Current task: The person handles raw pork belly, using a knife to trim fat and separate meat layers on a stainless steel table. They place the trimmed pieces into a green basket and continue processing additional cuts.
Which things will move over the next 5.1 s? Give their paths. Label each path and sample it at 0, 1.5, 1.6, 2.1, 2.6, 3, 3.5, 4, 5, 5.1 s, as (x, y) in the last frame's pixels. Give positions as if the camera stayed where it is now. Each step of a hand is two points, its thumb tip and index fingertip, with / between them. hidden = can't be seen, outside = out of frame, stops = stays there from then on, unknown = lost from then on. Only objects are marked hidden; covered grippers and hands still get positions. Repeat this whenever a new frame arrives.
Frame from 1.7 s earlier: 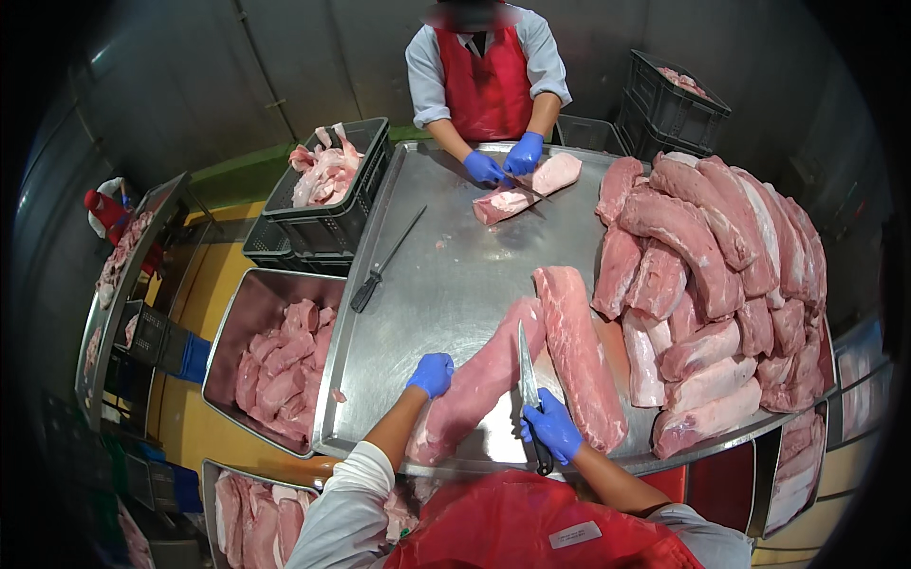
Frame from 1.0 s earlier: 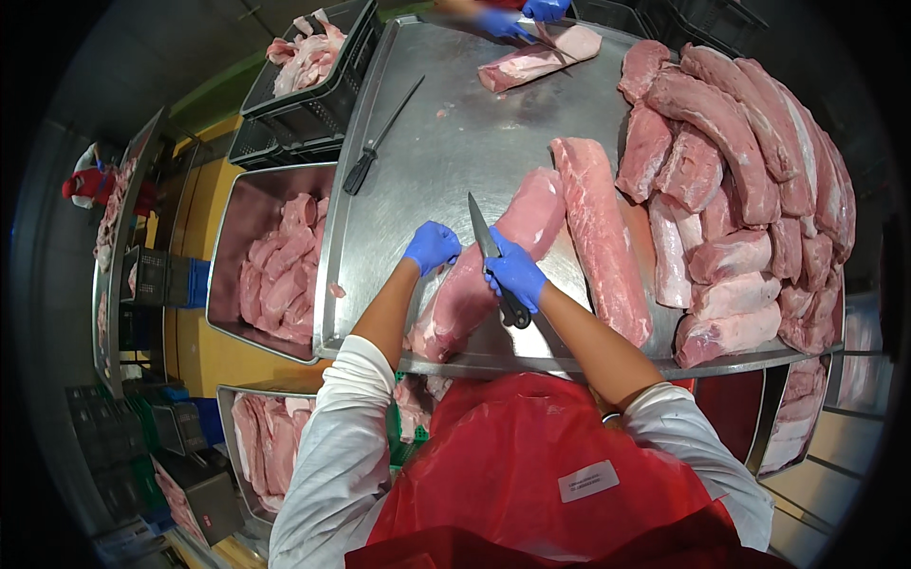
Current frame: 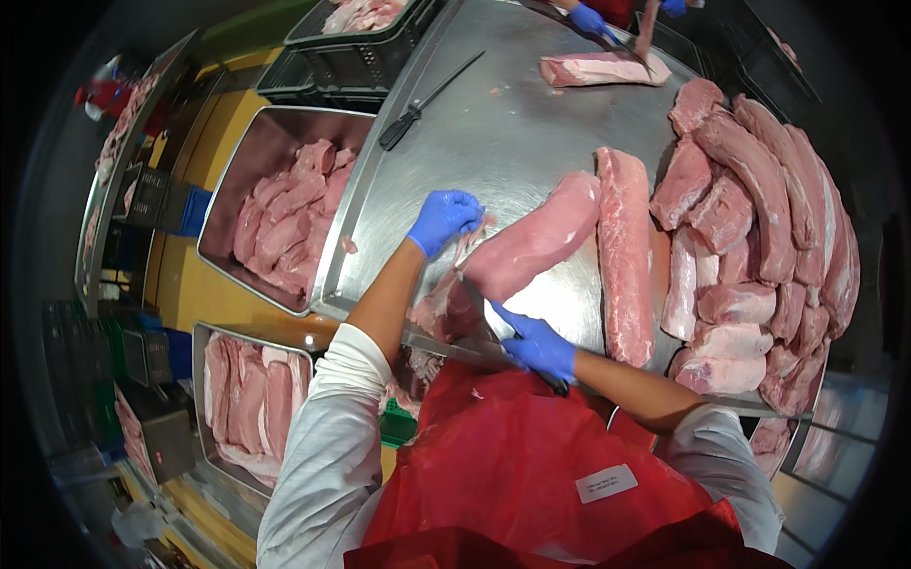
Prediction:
black-handled butcher knife: (504, 330) (494, 267) (492, 268) (492, 322) (554, 328) (479, 299) (493, 347) (543, 312) (574, 297) (574, 299)
thin pork fat trimmings: (474, 235) (389, 259) (389, 259) (389, 259) (389, 259) (389, 259) (389, 259) (397, 265) (381, 302) (386, 304)
left hand: (479, 212)/(480, 213) (459, 265)/(452, 269) (458, 267)/(451, 271) (454, 268)/(448, 273) (392, 305)/(394, 305) (434, 314)/(440, 303) (429, 301)/(432, 292) (395, 290)/(396, 242) (387, 310)/(382, 300) (392, 315)/(388, 303)
right hand: (505, 334)/(493, 291) (488, 273)/(492, 238) (486, 275)/(488, 241) (490, 332)/(477, 294) (565, 340)/(538, 306) (478, 308)/(469, 273) (486, 357)/(464, 327) (548, 331)/(526, 294) (569, 313)/(580, 275) (568, 314)/(580, 277)

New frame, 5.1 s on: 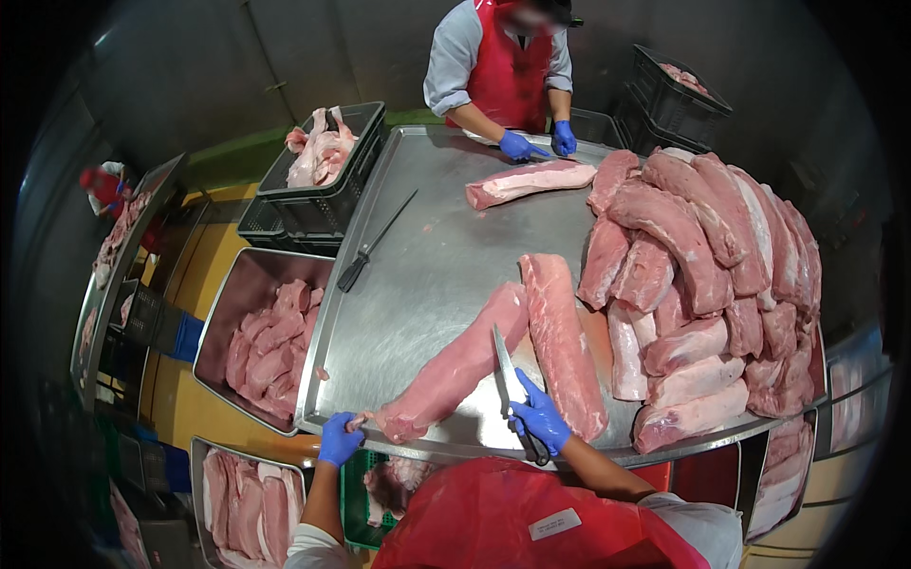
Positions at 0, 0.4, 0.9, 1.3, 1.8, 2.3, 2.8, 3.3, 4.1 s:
black-handled butcher knife: (514, 393) (509, 380) (641, 347) (612, 331) (480, 354) (500, 332) (412, 414) (443, 437) (470, 392)
thin pork fat trimmings: (357, 421) (374, 415) hidden hidden hidden hidden (363, 417) (316, 392) hidden
left hand: (363, 430)/(358, 420) (374, 421)/(373, 415) (373, 418)/(363, 418) (375, 422)/(366, 416) (370, 423)/(368, 418) (372, 419)/(370, 422) (369, 416)/(364, 420) (325, 404)/(322, 403) (407, 422)/(393, 408)
right hand: (509, 406)/(517, 372) (503, 394)/(504, 397) (627, 348)/(619, 340) (582, 343)/(575, 341) (482, 368)/(484, 363) (497, 351)/(494, 349) (405, 420)/(409, 426) (443, 439)/(445, 439) (474, 402)/(474, 404)

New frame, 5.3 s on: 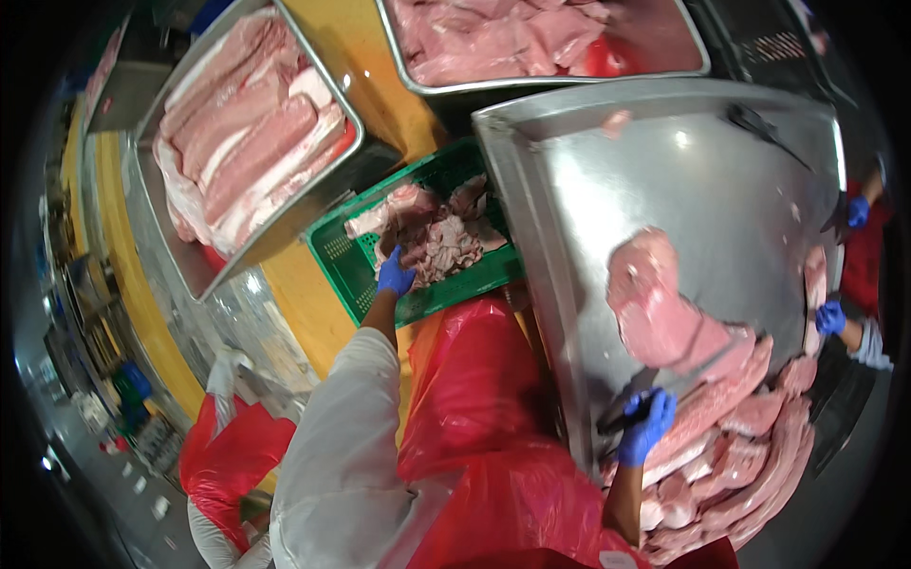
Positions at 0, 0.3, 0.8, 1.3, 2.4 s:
black-handled butcher knife: (662, 387) (686, 395) (692, 399) (695, 404) (676, 408)
fatty pork offcut: (387, 242) (391, 259) (381, 250) (390, 220) (375, 221)
left hand: (412, 265)/(399, 246) (420, 244)/(414, 234) (371, 250)/(373, 251) (402, 242)/(393, 243) (381, 242)/(381, 248)
right hand: (664, 391)/(657, 395) (686, 399)/(673, 398) (691, 401)/(680, 398) (693, 405)/(682, 404) (667, 417)/(659, 416)

